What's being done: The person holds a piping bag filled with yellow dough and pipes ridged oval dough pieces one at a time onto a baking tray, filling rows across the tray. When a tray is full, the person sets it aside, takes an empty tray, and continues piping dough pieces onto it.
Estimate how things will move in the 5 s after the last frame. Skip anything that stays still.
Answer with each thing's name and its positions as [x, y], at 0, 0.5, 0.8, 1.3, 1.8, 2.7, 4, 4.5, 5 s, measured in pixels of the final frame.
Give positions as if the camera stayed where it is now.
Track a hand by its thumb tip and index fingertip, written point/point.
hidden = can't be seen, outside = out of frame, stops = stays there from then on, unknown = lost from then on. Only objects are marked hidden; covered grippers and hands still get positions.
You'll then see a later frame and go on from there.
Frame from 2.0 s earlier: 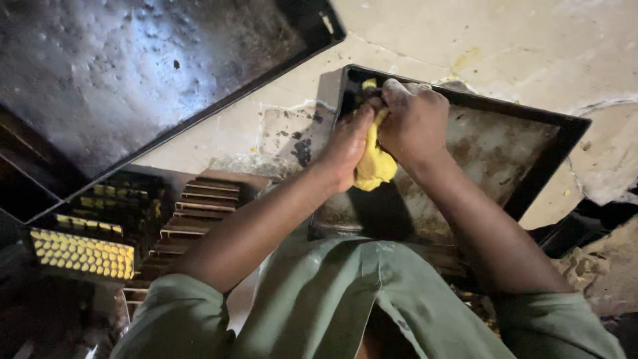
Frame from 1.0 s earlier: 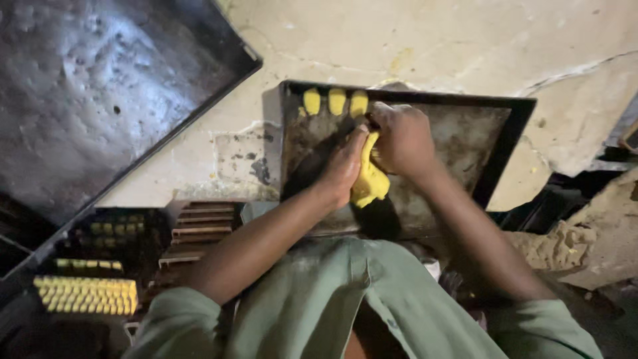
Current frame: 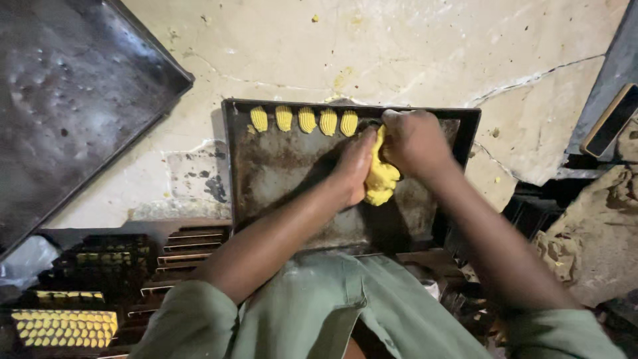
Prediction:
yellow dough lump with metal piping nozzle: [380, 175] [395, 184] [406, 173] [421, 188] [425, 192] [365, 198] [328, 191] [352, 188] [365, 179]
left hand: [369, 134]/[386, 143] [385, 136]/[400, 137] [396, 132]/[415, 138] [414, 140]/[429, 146] [428, 143]/[447, 148] [342, 157]/[368, 155] [309, 158]/[327, 154] [331, 155]/[347, 152] [346, 152]/[363, 146]
right hand: [386, 141]/[389, 134] [400, 136]/[407, 129] [412, 142]/[415, 135] [428, 141]/[436, 134] [443, 154]/[449, 143] [377, 215]/[387, 169] [312, 158]/[307, 141] [343, 164]/[335, 153] [370, 170]/[365, 157]

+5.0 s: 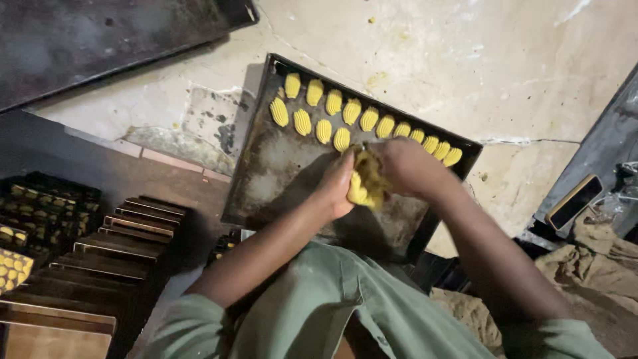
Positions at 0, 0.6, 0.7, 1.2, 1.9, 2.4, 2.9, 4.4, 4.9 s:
yellow dough lump with metal piping nozzle: [364, 183] [380, 207] [382, 205] [399, 202] [408, 221] [399, 216] [363, 192] [389, 234] [341, 191]
dark rectangular metal baking tray: [347, 163] [347, 163] [347, 163] [347, 163] [347, 163] [347, 163] [347, 163] [335, 148] [326, 148]
left hand: [354, 154]/[370, 155] [374, 169]/[383, 174] [379, 166]/[391, 174] [399, 171]/[410, 179] [414, 184]/[426, 195] [397, 186]/[412, 196] [347, 152]/[364, 159] [408, 214]/[402, 210] [331, 165]/[346, 166]
right hand: [373, 174]/[371, 161] [392, 175]/[391, 159] [392, 189]/[388, 171] [412, 201]/[407, 182] [424, 202]/[430, 200] [417, 209]/[422, 197] [371, 221]/[396, 172] [474, 190]/[455, 166] [366, 181]/[367, 152]

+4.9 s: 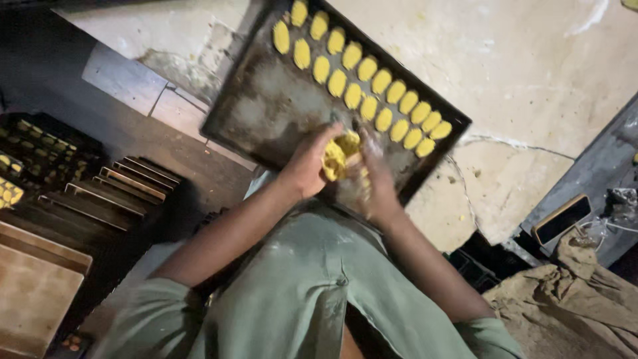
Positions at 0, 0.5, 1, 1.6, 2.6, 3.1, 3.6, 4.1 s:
yellow dough lump with metal piping nozzle: [340, 156] [297, 119] [313, 131] [330, 159] [361, 174] [380, 189] [386, 201] [388, 208]
left hand: [335, 127]/[349, 134] [298, 97]/[304, 107] [305, 106]/[324, 113] [328, 130]/[343, 136] [360, 146]/[377, 152] [378, 159]/[392, 164] [388, 171]/[400, 179] [397, 182]/[406, 201]
right hand: [366, 146]/[372, 123] [304, 95]/[298, 79] [314, 116]/[315, 101] [333, 126]/[336, 116] [371, 163]/[374, 153] [385, 164]/[390, 159] [399, 188]/[402, 182] [400, 193]/[409, 186]

